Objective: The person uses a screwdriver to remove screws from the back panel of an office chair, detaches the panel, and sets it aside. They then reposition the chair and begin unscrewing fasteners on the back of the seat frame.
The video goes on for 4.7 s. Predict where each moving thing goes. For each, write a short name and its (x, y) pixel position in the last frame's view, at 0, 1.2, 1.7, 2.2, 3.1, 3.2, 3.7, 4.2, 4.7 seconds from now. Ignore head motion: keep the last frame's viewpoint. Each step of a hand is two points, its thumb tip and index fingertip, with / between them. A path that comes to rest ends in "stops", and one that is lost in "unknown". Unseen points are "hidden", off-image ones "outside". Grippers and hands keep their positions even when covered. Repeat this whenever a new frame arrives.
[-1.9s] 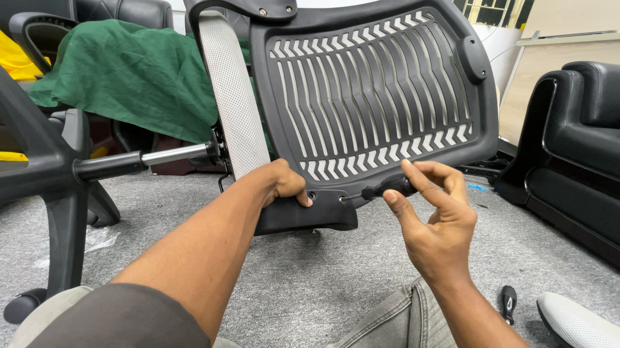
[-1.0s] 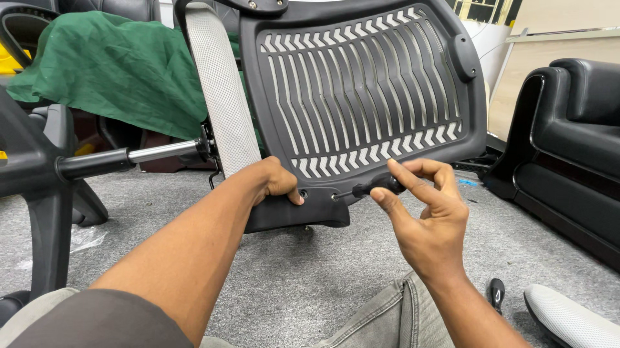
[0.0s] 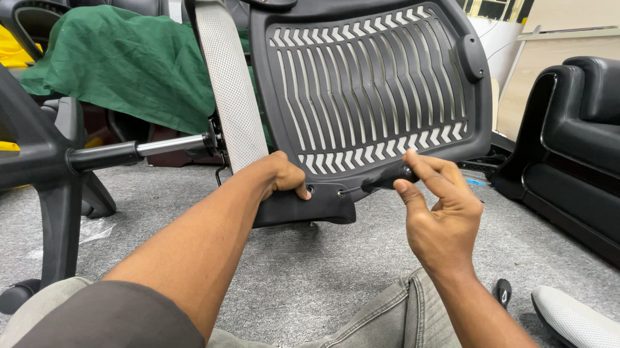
left hand: (308, 195)/(284, 172) (309, 183)/(284, 169) (308, 182)/(285, 172) (308, 180)/(286, 174) (306, 178)/(289, 176) (307, 177)/(289, 177) (304, 176)/(289, 178) (306, 173)/(286, 173) (290, 182)/(288, 179)

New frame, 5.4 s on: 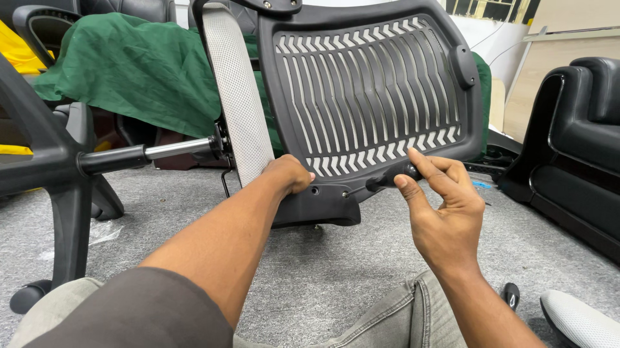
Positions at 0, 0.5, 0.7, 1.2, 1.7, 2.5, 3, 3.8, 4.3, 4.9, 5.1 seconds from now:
black-handled screwdriver: (385, 180) (392, 183) (404, 182) (408, 211) (355, 267) (322, 285) stops
right hand: (396, 181)/(411, 150) (408, 180)/(421, 153) (428, 176)/(444, 153) (463, 199)/(458, 199) (380, 245)/(387, 250) (355, 262)/(356, 263) (348, 190)/(345, 185) (339, 201)/(341, 190) (349, 203)/(355, 194) (347, 201)/(354, 195) (352, 192)/(353, 186)

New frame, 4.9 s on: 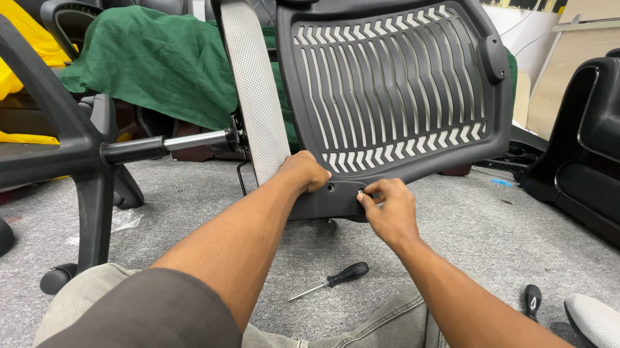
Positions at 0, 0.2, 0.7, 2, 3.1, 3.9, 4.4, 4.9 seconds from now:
small metal screw: (360, 195) (363, 193) (363, 192) (363, 191) (446, 209) (500, 309) hidden hidden
left hand: (329, 175)/(313, 175) (330, 177)/(312, 175) (330, 177)/(313, 175) (330, 175)/(313, 174) (329, 176)/(308, 174) (327, 180)/(304, 177) stops
right hand: (363, 197)/(370, 192) (368, 189)/(369, 183) (370, 191)/(360, 185) (363, 194)/(366, 189) (445, 218)/(447, 210) (506, 320)/(509, 317) (502, 328)/(508, 326) (482, 272)/(479, 265)

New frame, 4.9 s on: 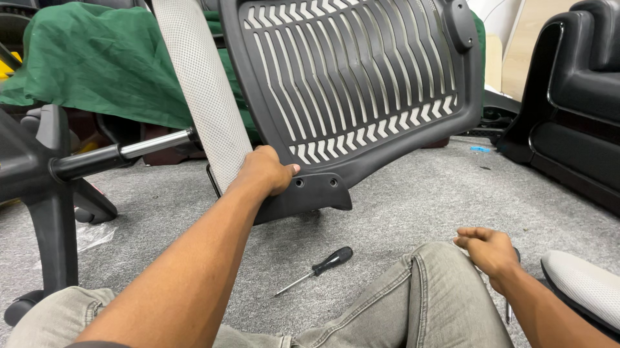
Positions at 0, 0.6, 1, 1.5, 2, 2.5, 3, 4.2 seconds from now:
black slotted chair back panel: (354, 73) (348, 70) (351, 66) (350, 74) (362, 72) (368, 71) (384, 70) (429, 80)
left hand: (300, 168)/(271, 165) (291, 152)/(257, 132) (295, 119)/(243, 94) (288, 113)/(230, 100) (271, 98)/(243, 111) (275, 100)/(251, 110) (285, 111)/(263, 118) (356, 105)/(338, 96)
right hand: (461, 241)/(458, 234) (423, 170)/(423, 165) (409, 144)/(414, 140) (395, 150)/(406, 172) (368, 156)/(367, 161) (373, 155)/(376, 159) (386, 155)/(394, 162) (436, 150)/(435, 145)

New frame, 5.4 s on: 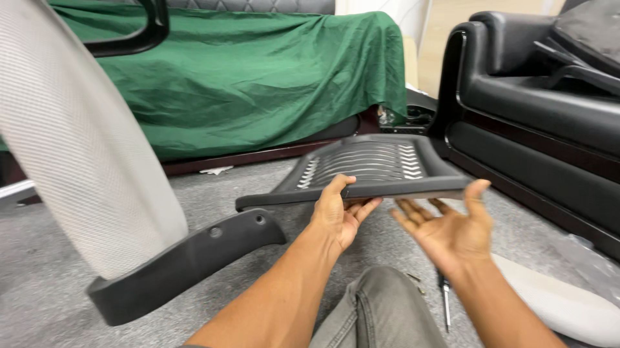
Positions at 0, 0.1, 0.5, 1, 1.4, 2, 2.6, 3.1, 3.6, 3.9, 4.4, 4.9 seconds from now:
black slotted chair back panel: (360, 169) (361, 170) (381, 165) (386, 162) (385, 170) (393, 168) (397, 168) (395, 170) (396, 192) stops
left hand: (353, 177)/(360, 183) (366, 181)/(373, 184) (389, 185)/(387, 195) (360, 182)/(360, 188) (374, 185)/(370, 190) (375, 188)/(378, 195) (378, 199)/(379, 200) (367, 192)/(369, 192) (341, 177)/(339, 179) (321, 167)/(321, 168) (232, 127)/(235, 128) (162, 32)/(167, 43)
right hand: (487, 181)/(424, 197) (460, 175)/(415, 190) (428, 182)/(426, 181) (432, 179)/(424, 178) (437, 186)/(427, 189) (455, 191)/(447, 194) (463, 190)/(458, 194) (448, 194)/(445, 197) (405, 185)/(407, 187) (370, 180)/(369, 175) (294, 172)/(296, 163) (245, 142)/(246, 131)

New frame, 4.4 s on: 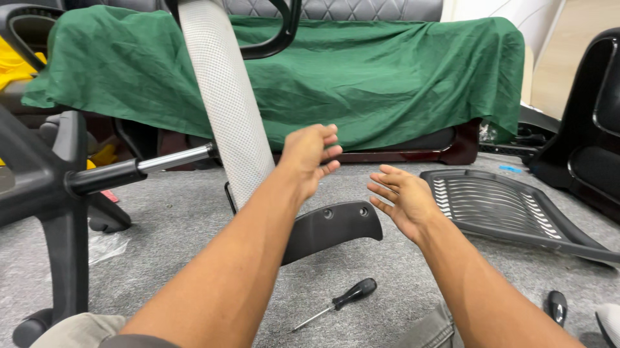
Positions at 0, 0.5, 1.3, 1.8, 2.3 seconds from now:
office chair with grey mesh seat: (229, 108) (229, 108) (229, 142) (225, 174) (219, 199)
left hand: (333, 127)/(333, 128) (289, 41)/(285, 50) outside/(238, 5) (232, 21)/(227, 19) (246, 31)/(254, 37)
right hand: (382, 176)/(382, 167) (342, 142)/(341, 132) (321, 160)/(318, 151) (319, 140)/(316, 131) (315, 82)/(313, 74)

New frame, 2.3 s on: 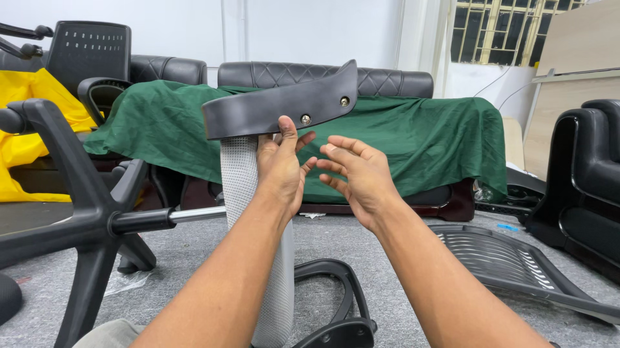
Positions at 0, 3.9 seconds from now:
office chair with grey mesh seat: (257, 232) (259, 201)
left hand: (285, 116)/(287, 115) (288, 96)/(287, 98)
right hand: (330, 148)/(329, 141) (405, 310)/(402, 312)

